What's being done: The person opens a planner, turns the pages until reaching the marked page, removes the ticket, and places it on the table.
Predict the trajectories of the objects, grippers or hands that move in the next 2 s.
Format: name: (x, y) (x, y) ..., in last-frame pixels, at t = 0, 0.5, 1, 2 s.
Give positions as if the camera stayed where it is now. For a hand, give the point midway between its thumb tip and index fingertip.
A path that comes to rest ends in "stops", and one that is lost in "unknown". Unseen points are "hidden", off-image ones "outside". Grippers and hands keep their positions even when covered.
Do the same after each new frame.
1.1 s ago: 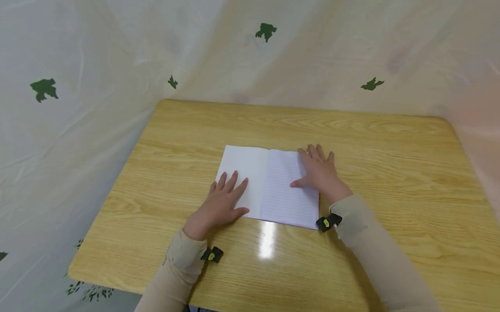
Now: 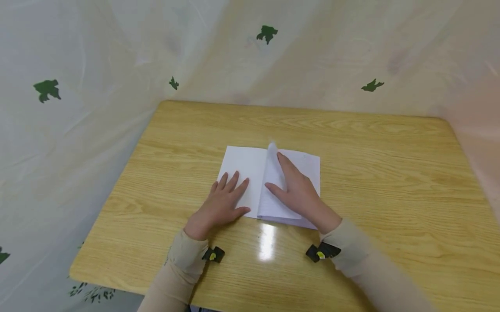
left hand: (249, 193) (243, 177) (242, 175) (248, 192)
right hand: (274, 168) (253, 177) (249, 183) (256, 195)

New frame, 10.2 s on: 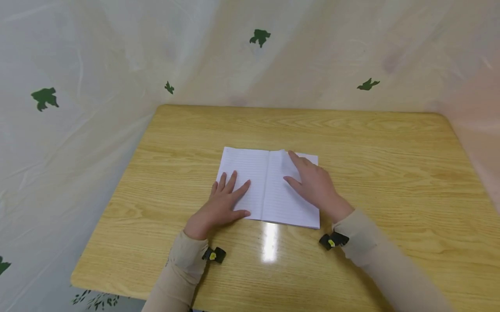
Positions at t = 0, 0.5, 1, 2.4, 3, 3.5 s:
right hand: (288, 164) (272, 184) (264, 190) (257, 199) (272, 190) unknown

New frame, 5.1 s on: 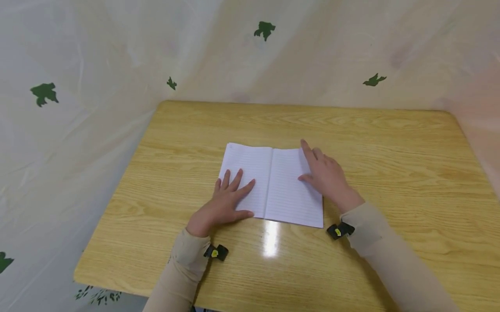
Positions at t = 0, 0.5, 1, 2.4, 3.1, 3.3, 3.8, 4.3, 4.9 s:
right hand: (302, 159) (297, 162) (276, 187) (262, 191) (263, 198) (267, 196) (288, 179) (301, 164) (302, 163)

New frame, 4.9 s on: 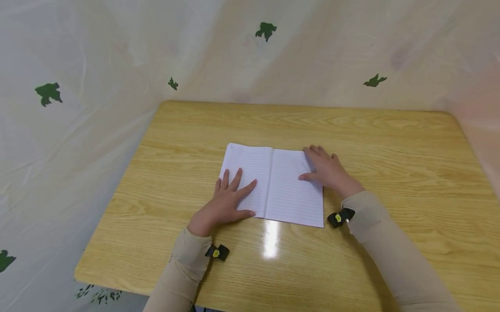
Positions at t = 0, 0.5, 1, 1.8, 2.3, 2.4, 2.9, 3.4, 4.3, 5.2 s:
right hand: (303, 163) (302, 162) (302, 158) (274, 186) (265, 195) (264, 196) (261, 201) (264, 197) (302, 165) (303, 163)

